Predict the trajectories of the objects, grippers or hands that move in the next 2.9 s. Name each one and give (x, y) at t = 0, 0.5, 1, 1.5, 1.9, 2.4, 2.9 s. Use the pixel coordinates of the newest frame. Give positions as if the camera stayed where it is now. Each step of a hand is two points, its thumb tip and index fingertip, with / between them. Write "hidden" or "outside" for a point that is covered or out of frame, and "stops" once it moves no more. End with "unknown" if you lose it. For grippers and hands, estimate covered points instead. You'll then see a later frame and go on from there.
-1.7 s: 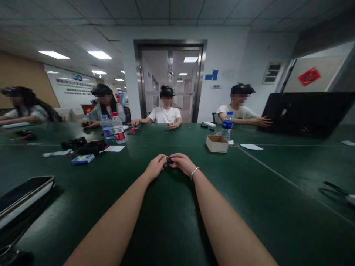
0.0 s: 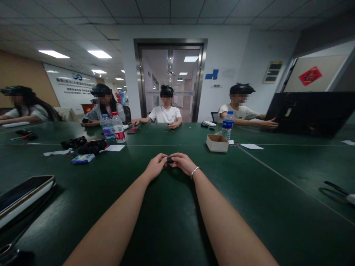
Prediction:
right hand: (172, 159)/(171, 156) (171, 160)/(170, 158) (171, 159)/(171, 157) (171, 159)/(171, 156) (172, 159)/(171, 156) (171, 159)/(171, 156) (166, 167)/(167, 162)

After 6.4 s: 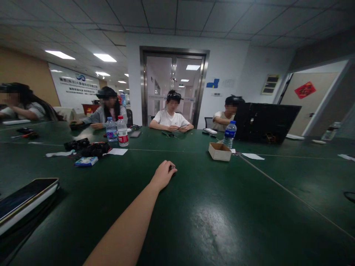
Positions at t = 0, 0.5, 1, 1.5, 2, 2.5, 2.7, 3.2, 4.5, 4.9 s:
left hand: (176, 169)/(176, 168) (171, 163)/(171, 161) (174, 165)/(173, 162) (173, 166)/(172, 162) (173, 165)/(172, 163) (174, 165)/(172, 164) (174, 164)/(172, 165) (173, 162)/(170, 167) (174, 163)/(170, 168) (175, 169)/(171, 162)

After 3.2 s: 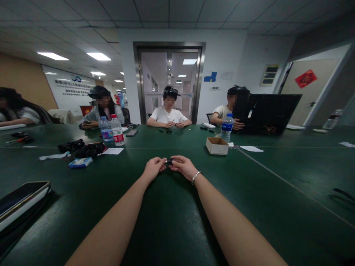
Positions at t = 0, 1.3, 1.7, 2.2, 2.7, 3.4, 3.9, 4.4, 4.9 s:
left hand: (167, 159)/(165, 164) (168, 160)/(165, 164) (169, 166)/(166, 159) (167, 161)/(167, 163) stops

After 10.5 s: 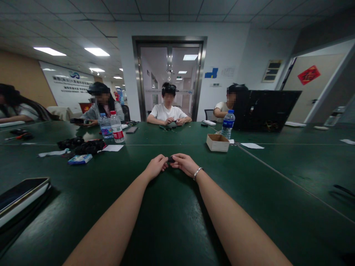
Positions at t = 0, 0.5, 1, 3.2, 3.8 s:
small black device with metal tip: (170, 160) (170, 160) (170, 160) outside hidden

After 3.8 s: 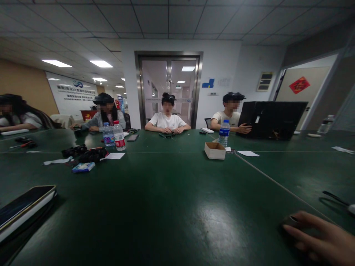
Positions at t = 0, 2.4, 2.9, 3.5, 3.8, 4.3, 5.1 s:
small black device with metal tip: hidden (179, 167) (177, 169) (171, 166) stops

